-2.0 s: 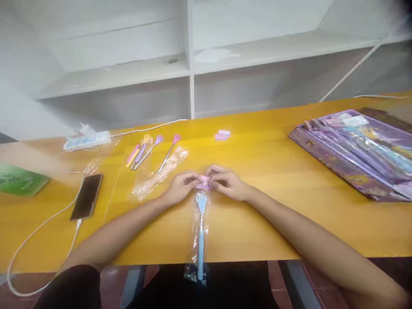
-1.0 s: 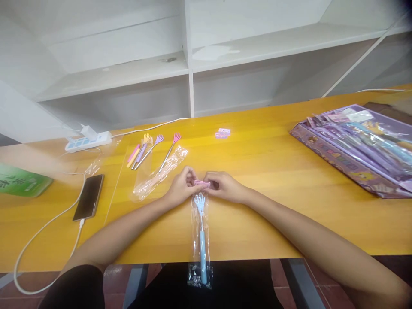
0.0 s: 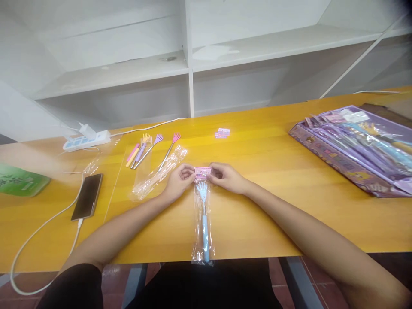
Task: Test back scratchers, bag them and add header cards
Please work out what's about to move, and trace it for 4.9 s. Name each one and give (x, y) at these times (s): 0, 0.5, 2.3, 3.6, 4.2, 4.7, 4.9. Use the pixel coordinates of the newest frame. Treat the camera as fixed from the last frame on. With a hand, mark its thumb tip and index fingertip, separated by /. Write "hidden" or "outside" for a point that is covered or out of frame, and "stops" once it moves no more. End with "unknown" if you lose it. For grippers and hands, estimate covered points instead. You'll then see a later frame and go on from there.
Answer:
bagged blue back scratcher with pink header card: (204, 215) (207, 203) (401, 146) hidden hidden hidden hidden
clear plastic sleeve bag: (160, 173) (160, 173) (160, 173) (110, 168) stops
left hand: (200, 176)/(194, 171) (191, 168)/(182, 168) (192, 174)/(190, 177) (115, 148)/(104, 140) (125, 153)/(125, 147) (133, 151)/(129, 154) (137, 151)/(132, 159)
right hand: (206, 176)/(211, 178) (202, 196)/(208, 193) (352, 125)/(353, 126) (231, 155)/(227, 156) stops

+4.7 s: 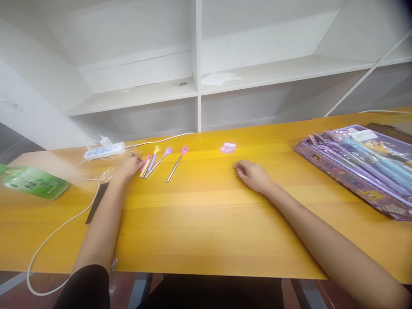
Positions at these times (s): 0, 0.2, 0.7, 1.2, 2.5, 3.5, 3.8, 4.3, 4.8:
pink back scratcher claw with telescopic metal shaft: (178, 163) (178, 163) (178, 163) (178, 163) (227, 173) (224, 181) (221, 185) (217, 192) (216, 197)
pink handle grip: (145, 162) (147, 161) (160, 160) (182, 165) (197, 175) (196, 180) (198, 185) (202, 191) (205, 194)
left hand: (146, 161)/(142, 164) (149, 161)/(144, 169) (160, 162)/(154, 167) (178, 172)/(178, 170) (193, 176)/(197, 173) (195, 182)/(197, 179) (198, 187)/(201, 183) (204, 195)/(208, 190) (208, 199)/(211, 195)
right hand: (238, 170)/(235, 169) (238, 170)/(235, 169) (238, 169)/(235, 169) (239, 169)/(235, 169) (236, 176)/(237, 179) (235, 182)/(232, 184) (232, 186)/(228, 185) (223, 194)/(219, 193) (221, 197)/(218, 199)

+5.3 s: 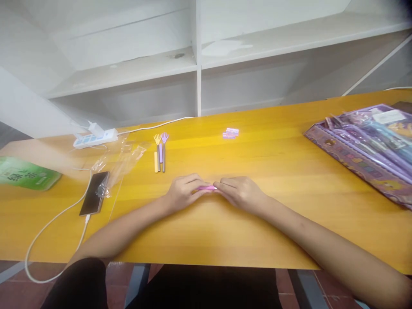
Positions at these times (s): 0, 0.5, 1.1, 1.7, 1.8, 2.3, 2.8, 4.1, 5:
pink back scratcher claw with telescopic metal shaft: (215, 188) (213, 176) (236, 175) (241, 191) (243, 187) (217, 173) (216, 178) (240, 182) (211, 173)
pink handle grip: (203, 188) hidden hidden (159, 190) (162, 189) (174, 184) (186, 179) (131, 178) (183, 172)
left hand: (209, 192)/(212, 187) (200, 178)/(198, 178) (155, 176)/(156, 179) (155, 188)/(161, 187) (150, 185)/(165, 181) (196, 175)/(206, 171) (206, 182)/(204, 181) (145, 177)/(149, 179) (199, 174)/(200, 176)
right hand: (217, 189)/(215, 190) (219, 176)/(223, 180) (307, 170)/(327, 182) (312, 188)/(334, 198) (310, 182)/(337, 192) (220, 171)/(222, 178) (218, 177)/(221, 180) (327, 182)/(330, 180) (215, 171)/(210, 163)

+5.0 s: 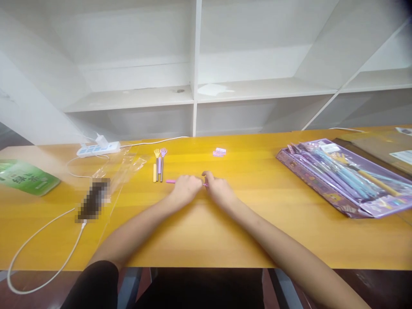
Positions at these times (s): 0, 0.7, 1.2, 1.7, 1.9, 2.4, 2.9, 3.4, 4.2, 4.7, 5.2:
pink back scratcher claw with telescopic metal shaft: (205, 185) (206, 182) (220, 182) (239, 194) (236, 188) (206, 183) (205, 189) (213, 174) (216, 170) stops
pink handle grip: (180, 182) (181, 181) (145, 176) (138, 183) (139, 180) (182, 183) (182, 190) (192, 193) (211, 199) stops
clear plastic sleeve bag: (123, 176) (123, 176) (123, 176) (123, 176) (123, 176) (123, 176) (123, 176) (123, 176) (123, 176) (133, 167) (150, 171)
left hand: (194, 184)/(195, 187) (191, 183)/(193, 186) (157, 179)/(159, 181) (151, 184)/(154, 186) (150, 181)/(154, 183) (195, 186)/(196, 188) (194, 190)/(195, 194) (198, 186)/(201, 184) (130, 179)/(126, 173) (132, 176)/(130, 175) unknown
right hand: (208, 183)/(203, 175) (210, 181)/(207, 175) (276, 185)/(266, 176) (317, 196)/(303, 190) (306, 189)/(298, 181) (213, 182)/(207, 177) (207, 187)/(204, 184) (220, 173)/(219, 166) (210, 173)/(210, 182) stops

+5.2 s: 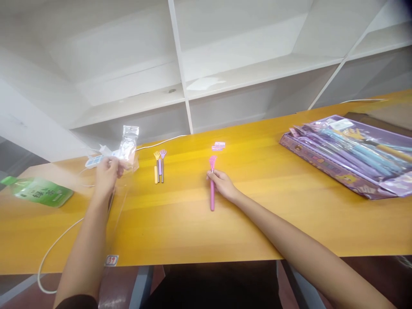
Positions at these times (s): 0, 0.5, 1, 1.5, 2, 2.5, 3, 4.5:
pink back scratcher claw with telescopic metal shaft: (212, 167) (200, 176) (219, 170) (216, 172) (208, 176) (207, 174) (211, 169) (213, 169)
pink handle grip: (212, 196) (207, 211) (211, 203) (212, 206) (211, 209) (213, 208) (222, 200) (223, 202)
clear plastic sleeve bag: (140, 176) (166, 184) (189, 178) (186, 179) (181, 180) (183, 180) (182, 179) (169, 184)
right hand: (206, 171)/(209, 180) (192, 194)/(189, 184) (203, 175)/(206, 178) (199, 181)/(202, 182) (195, 188)/(198, 187) (195, 186)/(200, 187) (202, 181)/(207, 182) (207, 173)/(212, 177)

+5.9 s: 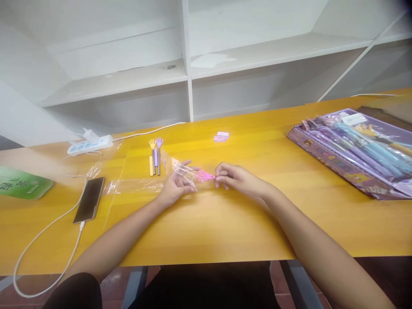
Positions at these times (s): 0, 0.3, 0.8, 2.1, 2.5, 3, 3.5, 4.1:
pink back scratcher claw with telescopic metal shaft: (207, 176) (208, 175) (203, 177) (200, 179) (201, 179) (201, 177) (201, 178) (194, 175)
clear plastic sleeve bag: (180, 171) (176, 171) (178, 172) (179, 171) (179, 170) (183, 172) (183, 175) (171, 167)
left hand: (195, 188)/(190, 165) (192, 182)/(186, 171) (194, 183)/(190, 171) (179, 165)/(190, 162) (179, 165)/(191, 162) (185, 171)/(199, 173) (191, 178)/(204, 182) (193, 176)/(192, 179)
right hand: (216, 178)/(221, 178) (216, 177)/(221, 178) (212, 180)/(216, 181) (210, 182)/(211, 182) (210, 182)/(212, 182) (209, 182)/(210, 182) (210, 181)/(211, 180) (211, 187)/(214, 184)

